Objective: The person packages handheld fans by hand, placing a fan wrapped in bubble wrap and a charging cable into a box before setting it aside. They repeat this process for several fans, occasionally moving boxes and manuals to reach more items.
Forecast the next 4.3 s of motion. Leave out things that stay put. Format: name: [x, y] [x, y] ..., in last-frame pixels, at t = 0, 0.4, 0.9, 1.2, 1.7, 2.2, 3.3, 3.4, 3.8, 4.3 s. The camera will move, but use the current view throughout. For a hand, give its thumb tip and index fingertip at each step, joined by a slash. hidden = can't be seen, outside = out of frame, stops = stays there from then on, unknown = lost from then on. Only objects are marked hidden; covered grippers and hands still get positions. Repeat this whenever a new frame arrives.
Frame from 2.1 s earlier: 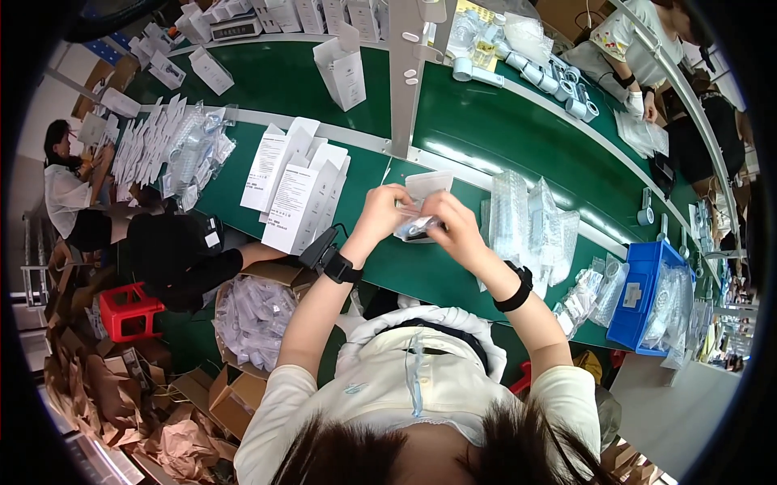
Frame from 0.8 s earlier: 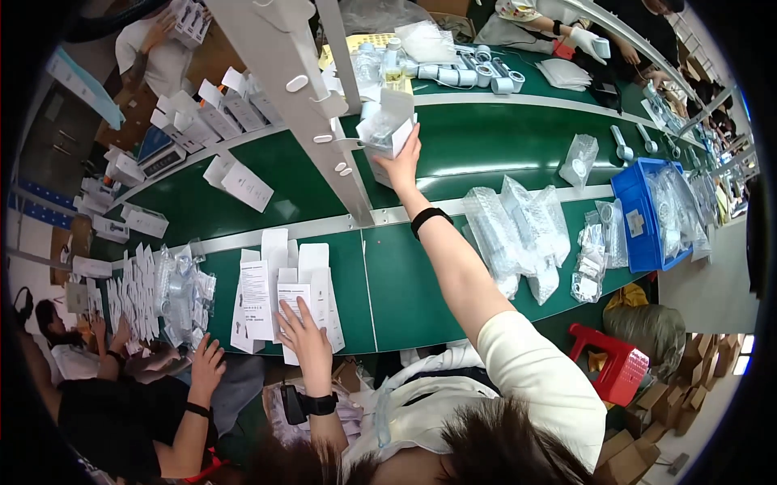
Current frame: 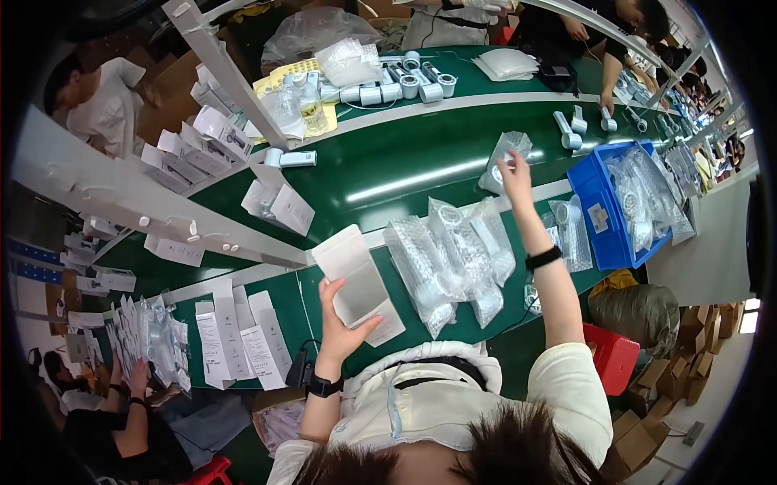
white fan box: [358, 287] [364, 275] [337, 266] [337, 282] [329, 294] [339, 297] [336, 320] [325, 310] [310, 200] [281, 190]
white fan box: [267, 342] [267, 342] [267, 342] [267, 342] [267, 342] [267, 342] [270, 342] [270, 335] [328, 326] [336, 317]
bubble-wrapped fan: [505, 162] [494, 170] [358, 228] [342, 283] [328, 296] [348, 282] [372, 280] [361, 276] [348, 176] [334, 183]
bagged charging cable: hidden hidden hidden hidden [522, 225] [424, 246] [367, 306] [359, 300] hidden hidden
left hand: [379, 318]/[338, 278] [377, 309]/[350, 281] [373, 286]/[334, 274] [351, 306]/[315, 291] [342, 319]/[306, 296] [340, 296]/[335, 296] [284, 338]/[256, 327] [291, 349]/[264, 333] [332, 346]/[303, 323] [346, 342]/[322, 324]
right hand: [497, 158]/[507, 148] [491, 160]/[509, 140] [361, 258]/[372, 227] [422, 252]/[420, 232] [529, 228]/[532, 225] [436, 241]/[446, 213] [369, 287]/[361, 242] [361, 289]/[348, 237] [343, 171]/[350, 123] [403, 143]/[424, 120]

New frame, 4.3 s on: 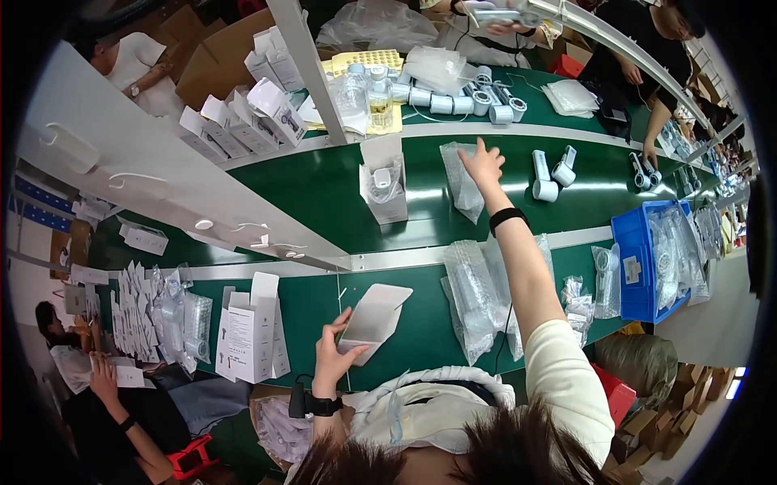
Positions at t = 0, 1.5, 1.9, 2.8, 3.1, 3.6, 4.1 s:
white fan box: [370, 321] [382, 296] [393, 311] [399, 302] [428, 178] [401, 172] [401, 172]
white fan box: [250, 333] [250, 333] [250, 333] [257, 303] [333, 312] [375, 323] [410, 307]
bubble-wrapped fan: [463, 179] [382, 298] [395, 314] [401, 305] [431, 172] [400, 165] [400, 165]
bubble-wrapped fan: hidden [469, 287] [469, 287] [469, 287] [469, 287] [469, 280] [492, 262]
bagged charging cable: hidden [555, 269] [562, 253] [404, 314] hidden hidden hidden
left hand: [372, 347]/[350, 324] [385, 321]/[354, 294] [387, 321]/[382, 312] [267, 319]/[232, 290] [344, 345]/[298, 315] [379, 311]/[355, 284] [409, 314]/[390, 283]
right hand: [461, 155]/[484, 136] [556, 267]/[561, 250] [560, 253]/[568, 246] [414, 330]/[418, 267] [420, 199]/[463, 133] [446, 252]/[462, 215] [488, 257]/[508, 217]

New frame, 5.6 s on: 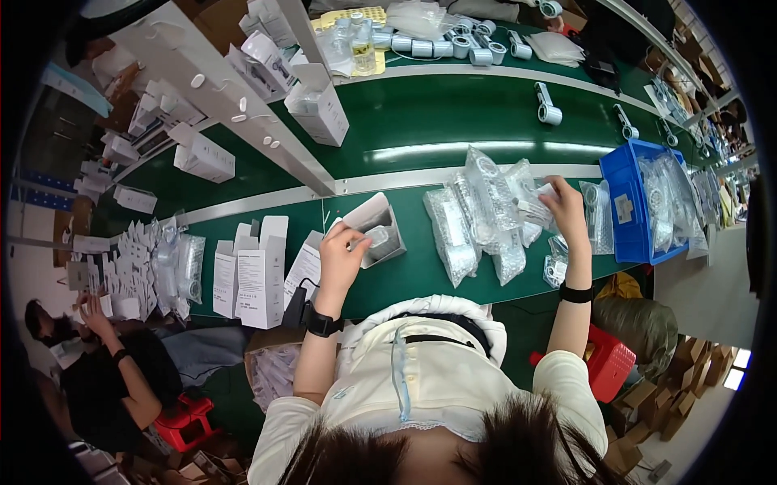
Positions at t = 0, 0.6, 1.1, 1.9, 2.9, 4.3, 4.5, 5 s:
white fan box: [370, 230] [383, 227] [382, 226] [391, 230] [384, 108] [320, 101] stops
white fan box: [305, 267] [305, 267] [305, 267] [305, 267] [350, 267] [378, 193] [379, 179] [347, 230]
bubble-wrapped fan: [378, 236] [385, 234] [385, 231] [398, 228] [386, 110] [318, 105] [318, 105] hidden
bubble-wrapped fan: [489, 194] [489, 194] [489, 194] [489, 194] [489, 194] [391, 201] [372, 213] [340, 235]
bubble-wrapped fan: hidden hidden hidden [569, 104] [569, 104] [569, 104] [569, 104] [509, 82]
bagged charging cable: [538, 206] [438, 207] [423, 222] [396, 237] hidden hidden hidden hidden
left hand: [370, 243]/[363, 239] [379, 233]/[372, 231] [378, 230]/[372, 227] [381, 234]/[376, 233] [347, 275]/[337, 248] [403, 229]/[362, 207] [395, 234]/[356, 212] [356, 259]/[313, 237]
right hand: [545, 196]/[551, 187] [449, 216]/[453, 207] [433, 211]/[442, 211] [403, 268]/[398, 254] [391, 126]/[416, 80] [409, 198]/[406, 185] [370, 219]/[367, 206] [497, 111]/[501, 96]

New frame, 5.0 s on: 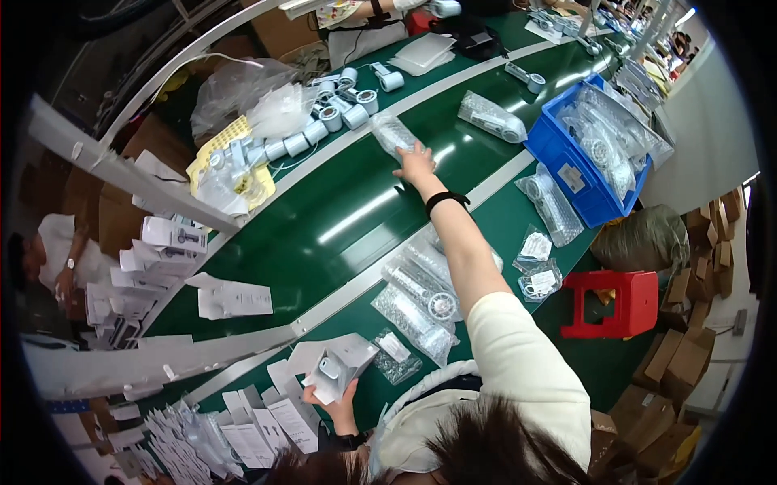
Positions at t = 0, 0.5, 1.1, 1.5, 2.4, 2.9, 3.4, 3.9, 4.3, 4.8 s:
white fan box: [334, 364] [311, 360] [338, 361] [340, 355] [341, 361] [305, 251] [275, 282] stops
white fan box: [300, 425] [300, 425] [300, 425] [300, 425] [306, 393] [352, 373] [323, 360] [337, 346] [330, 353] [321, 352]
bubble-wrapped fan: [331, 366] [308, 365] [341, 362] [344, 359] [343, 367] [303, 255] [272, 289] stops
bubble-wrapped fan: [396, 137] [475, 217] stops
bubble-wrapped fan: [492, 116] [492, 116] [492, 116] [492, 116] [492, 116] [492, 116] [419, 180] [347, 301] [301, 397] [313, 412]
bagged charging cable: [533, 249] [533, 249] [500, 237] [355, 380] hidden hidden hidden hidden hidden hidden
left hand: [356, 378]/[311, 380] [331, 374]/[291, 377] [346, 371]/[332, 369] [346, 358]/[340, 355] [327, 398]/[304, 381] [367, 383]/[331, 354] [347, 381]/[304, 375] [372, 354]/[328, 342] [387, 346]/[345, 358] [376, 340]/[341, 358]
right hand: [405, 159]/[401, 142] [506, 221]/[504, 198] [508, 237]/[511, 223] [374, 378]/[357, 384] [380, 354]/[354, 301] [342, 253]/[329, 198] [422, 181]/[417, 153] [370, 268]/[396, 206] [331, 314]/[341, 285] [344, 361]/[328, 339]

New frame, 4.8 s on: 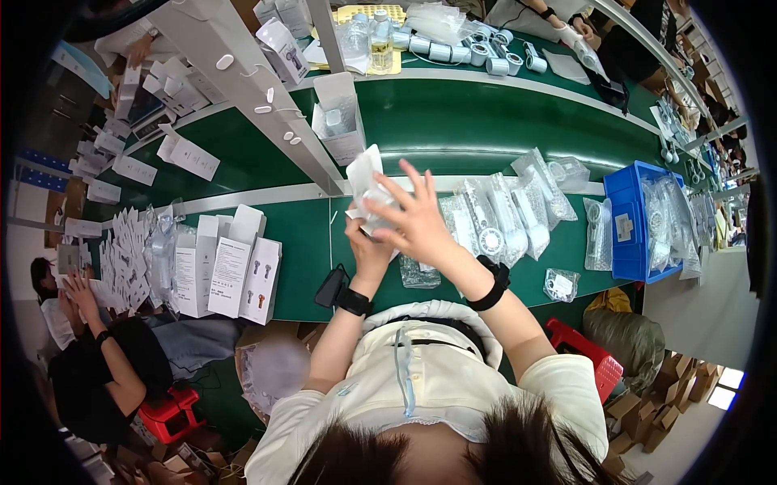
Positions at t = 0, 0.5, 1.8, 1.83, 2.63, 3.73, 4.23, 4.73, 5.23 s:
white fan box: [369, 196] [364, 229] [361, 230] [362, 230] [381, 235] [393, 106] [345, 121] stops
white fan box: [260, 281] [260, 281] [260, 281] [260, 281] [260, 281] [349, 243] [351, 263] [386, 211] [370, 209]
bubble-wrapped fan: [379, 209] [362, 241] hidden hidden [389, 238] [387, 113] [343, 126] stops
bubble-wrapped fan: [568, 173] [568, 173] [568, 173] [568, 173] [568, 173] [568, 173] [507, 137] [529, 102] [420, 174]
bagged charging cable: [419, 272] [421, 258] [370, 252] [369, 253] [385, 238] hidden hidden hidden hidden
left hand: [401, 231]/[365, 225] [376, 254]/[351, 229] [365, 238]/[358, 234] [365, 238]/[358, 234] [376, 238]/[373, 235] [366, 249]/[355, 221] [365, 263]/[353, 228] [393, 243]/[376, 197] [393, 235]/[373, 205]
right hand: [380, 221]/[383, 189] [425, 249]/[420, 229] [383, 253]/[370, 248] [383, 253]/[370, 248] [390, 276]/[393, 263] [380, 139]/[420, 96] [502, 143]/[512, 122] [532, 112]/[553, 85] [452, 164]/[467, 153]

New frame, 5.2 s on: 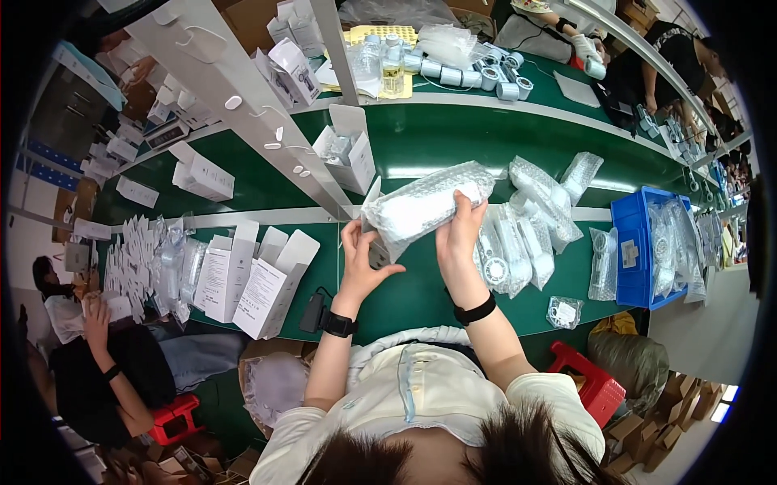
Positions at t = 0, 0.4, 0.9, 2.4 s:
white fan box: [376, 236] [378, 248] [343, 229] [352, 228]
bubble-wrapped fan: [425, 206] [393, 201] [368, 224] [366, 237]
bagged charging cable: [563, 312] [563, 312] [563, 312] [441, 212]
left hand: [399, 260]/[380, 231] [397, 256]/[371, 244] [345, 254]/[322, 230] [334, 238]/[328, 230]
right hand: [458, 192]/[473, 180] [392, 217]/[405, 193] [539, 273]/[557, 253] [428, 231]/[418, 215]

